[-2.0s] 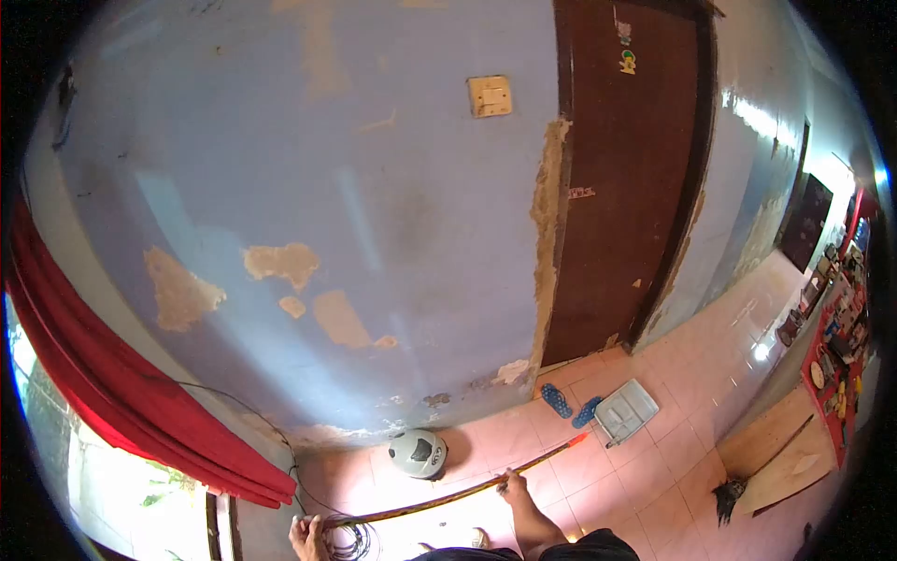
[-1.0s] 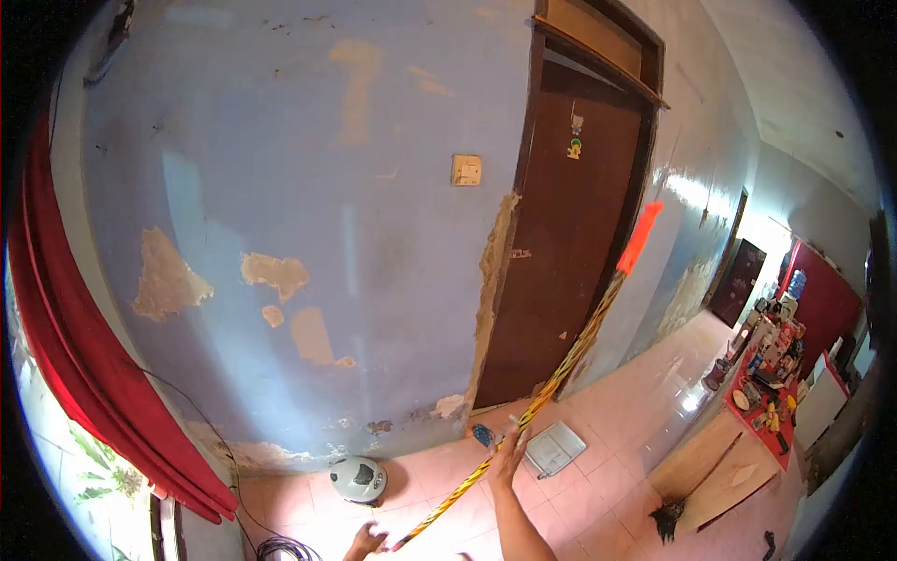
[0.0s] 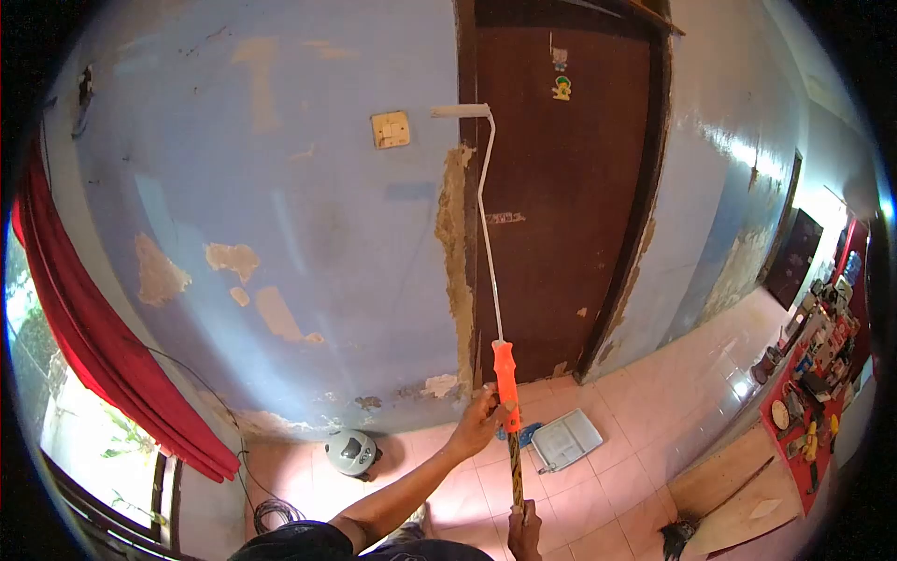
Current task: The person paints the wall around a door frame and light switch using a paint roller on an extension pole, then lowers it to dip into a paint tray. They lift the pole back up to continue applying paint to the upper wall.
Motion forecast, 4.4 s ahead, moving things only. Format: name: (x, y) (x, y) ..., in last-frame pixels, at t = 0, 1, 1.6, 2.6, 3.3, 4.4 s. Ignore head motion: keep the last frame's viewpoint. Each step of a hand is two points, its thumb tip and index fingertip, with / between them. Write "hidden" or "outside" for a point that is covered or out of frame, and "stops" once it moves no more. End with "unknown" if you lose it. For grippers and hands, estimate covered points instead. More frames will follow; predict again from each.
paint roller with orange handle on striped extension pole: (512, 414) (487, 390) (483, 369) (479, 357) (475, 373) (473, 365)
left hand: (510, 400)/(508, 388) (485, 372)/(484, 361) (482, 365)/(479, 352) (477, 352)/(477, 345) (472, 369)/(471, 363) (470, 359)/(471, 352)
right hand: (517, 507)/(518, 510) (501, 477)/(502, 482) (492, 457)/(494, 463) (490, 445)/(492, 452) (484, 457)/(486, 462) (482, 449)/(485, 454)

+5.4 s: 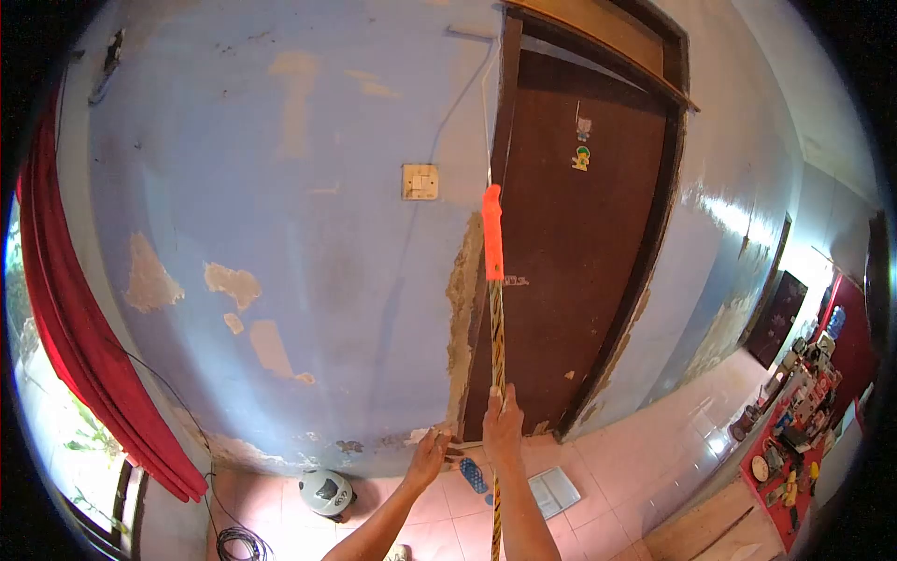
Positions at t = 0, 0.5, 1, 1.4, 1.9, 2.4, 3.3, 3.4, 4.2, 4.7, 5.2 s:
paint roller with orange handle on striped extension pole: (496, 302) (493, 247) (483, 269) (490, 270) (493, 267) (498, 266) (510, 296) (513, 273) (523, 274) (497, 366) (486, 422)
left hand: (445, 431)/(452, 426) (433, 440)/(440, 436) (435, 449)/(443, 446) (430, 451)/(438, 452) (418, 450)/(423, 448) (418, 454)/(425, 453) (441, 464)/(446, 463) (435, 463)/(440, 464) (440, 466)/(445, 464) (438, 474)/(441, 468) (450, 483)/(452, 479)
right hand: (491, 393)/(503, 388) (492, 323)/(506, 320) (478, 344)/(493, 338) (483, 346)/(498, 344) (485, 340)/(501, 336) (493, 338)/(508, 333) (506, 368)/(513, 366) (511, 348)/(515, 349) (523, 344)/(523, 346) (496, 445)/(510, 435) (486, 498)/(491, 498)

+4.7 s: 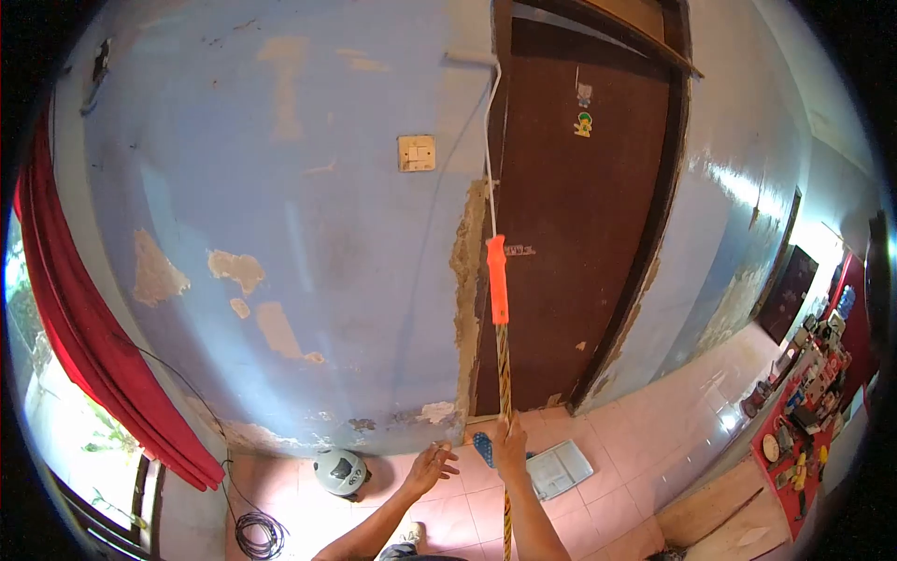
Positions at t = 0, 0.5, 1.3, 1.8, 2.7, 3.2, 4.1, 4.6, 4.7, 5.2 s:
paint roller with orange handle on striped extension pole: (502, 337) (493, 395) (487, 415) (498, 335) (485, 380) (485, 377) (491, 253) (494, 256) (497, 233) (501, 237)
left hand: (445, 449)/(448, 443) (457, 458)/(459, 454) (459, 463)/(462, 458) (452, 457)/(455, 455) (448, 459)/(450, 457) (450, 461)/(452, 459) (440, 456)/(445, 454) (451, 459)/(456, 460) (450, 460)/(456, 461) (443, 457)/(448, 458)
right hand: (502, 418)/(517, 408) (494, 474)/(500, 473) (490, 492)/(493, 494) (495, 419)/(503, 416) (485, 462)/(491, 458) (484, 461)/(494, 454) (489, 334)/(502, 329) (493, 334)/(504, 329) (495, 313)/(500, 313) (501, 314)/(506, 315)

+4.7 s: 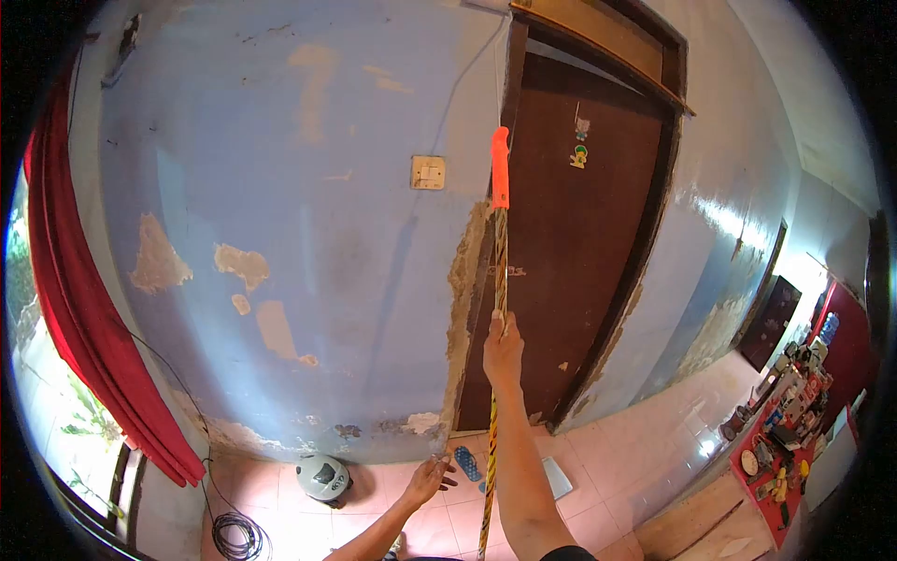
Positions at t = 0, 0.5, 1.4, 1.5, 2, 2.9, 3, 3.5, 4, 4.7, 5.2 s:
paint roller with orange handle on striped extension pole: (500, 250) (504, 254) (548, 223) (559, 224) (597, 184) (518, 225) (520, 227) (512, 226) (507, 232) stops
left hand: (444, 458)/(448, 462) (437, 456)/(440, 459) (441, 460)/(444, 465) (441, 465)/(444, 469) (451, 459)/(457, 467) (416, 452)/(421, 454) stops
right hand: (495, 319)/(499, 322) (500, 321)/(503, 324) (553, 291)/(550, 306) (567, 291)/(564, 310) (615, 251)/(609, 277) (515, 289)/(530, 272) (514, 289)/(530, 272) (507, 288)/(521, 273) (501, 293)/(516, 279) stops

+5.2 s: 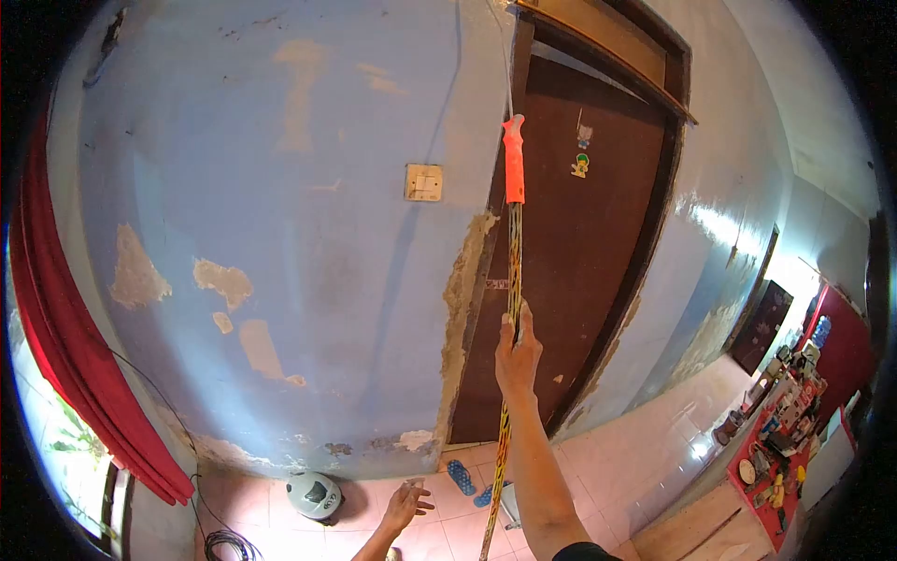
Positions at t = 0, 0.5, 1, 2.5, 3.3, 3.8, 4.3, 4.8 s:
paint roller with orange handle on striped extension pole: (514, 255) (514, 217) (521, 236) (574, 186) (639, 81) (541, 196) (502, 280) (567, 170)
left hand: (418, 485)/(421, 482) (453, 493)/(456, 485) (492, 528)/(491, 515) (566, 434)/(559, 423) (632, 223)/(614, 235) (535, 458)/(532, 452) (519, 556)/(517, 542) (567, 418)/(555, 423)
right hand: (508, 322)/(523, 305) (506, 274)/(522, 259) (514, 293)/(527, 277) (555, 476)/(569, 445) (622, 308)/(641, 252) (523, 495)/(538, 468) (510, 555)/(509, 538) (559, 463)/(576, 427)

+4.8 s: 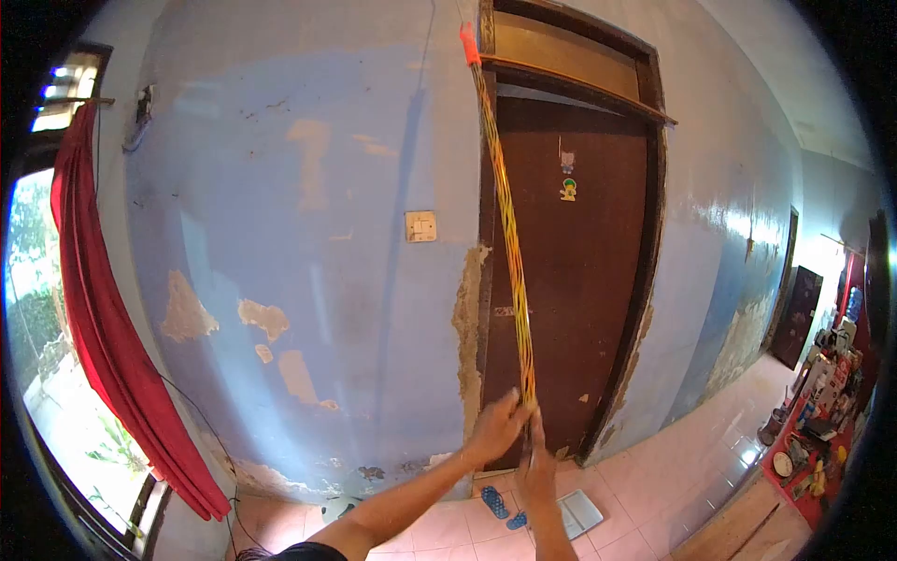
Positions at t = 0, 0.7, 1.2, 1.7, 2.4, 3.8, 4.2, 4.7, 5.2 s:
paint roller with orange handle on striped extension pole: (503, 196) (484, 170) (473, 292) (471, 268) (466, 132) (456, 355) (456, 328) (446, 408) (441, 301)
left hand: (531, 402)/(526, 410) (510, 366)/(500, 366) (498, 533)/(492, 519) (495, 519)/(492, 507) (484, 246)/(482, 262) outside/(482, 556) (480, 496)/(476, 488) (474, 524)/(469, 527) (458, 420)/(455, 428)
right hand: (531, 445)/(541, 411) (506, 419)/(516, 381) (493, 547)/(496, 532) (492, 542)/(495, 526) (480, 315)/(496, 268) outside/(480, 559) outside outside (442, 540)/(450, 532)

